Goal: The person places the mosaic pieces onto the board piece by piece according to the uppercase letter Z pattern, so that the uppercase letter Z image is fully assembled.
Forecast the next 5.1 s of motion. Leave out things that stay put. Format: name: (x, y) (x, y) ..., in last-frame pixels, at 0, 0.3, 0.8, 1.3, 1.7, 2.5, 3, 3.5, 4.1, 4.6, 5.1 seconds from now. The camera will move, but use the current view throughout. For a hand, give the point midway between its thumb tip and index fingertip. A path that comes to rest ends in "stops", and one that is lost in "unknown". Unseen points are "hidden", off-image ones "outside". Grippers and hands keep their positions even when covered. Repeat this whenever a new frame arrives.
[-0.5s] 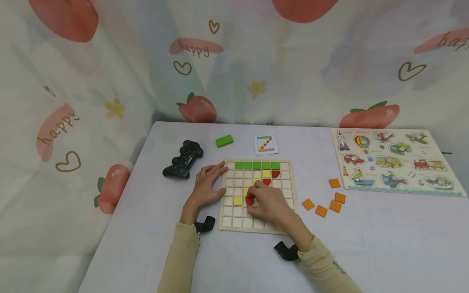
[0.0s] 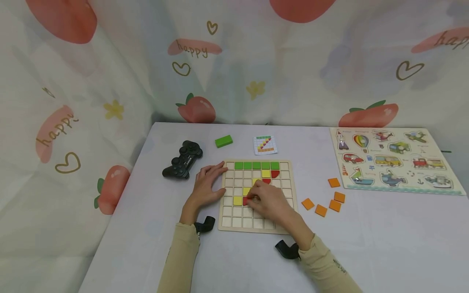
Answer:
orange square mosaic tile: (334, 182) (334, 182) (334, 182) (327, 180) (291, 182) (237, 209) stops
orange square mosaic tile: (308, 203) (308, 203) (308, 203) (308, 203) (308, 203) (308, 203) (308, 203) (308, 205) (309, 204) (266, 206) (247, 211)
right hand: (258, 199) (295, 177) (333, 178) (330, 180) (294, 180) (242, 209) (265, 192) (314, 201) (313, 202) (272, 205) (259, 207)

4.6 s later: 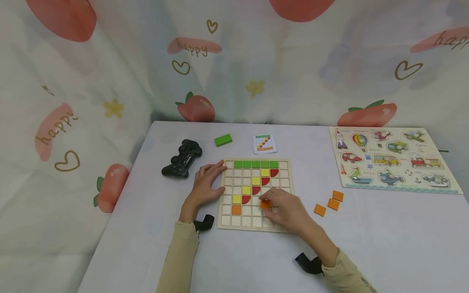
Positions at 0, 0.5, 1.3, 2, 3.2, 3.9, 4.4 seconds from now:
orange square mosaic tile: (265, 204) (247, 210) stops
orange square mosaic tile: (320, 210) (320, 210) (317, 206) (270, 207) (257, 210) stops
orange square mosaic tile: (338, 195) (338, 195) (338, 195) (338, 195) (338, 196) (313, 191) (270, 209)
right hand: (272, 204) (258, 206) (324, 206) (276, 207) (341, 197) (318, 193) (277, 210)

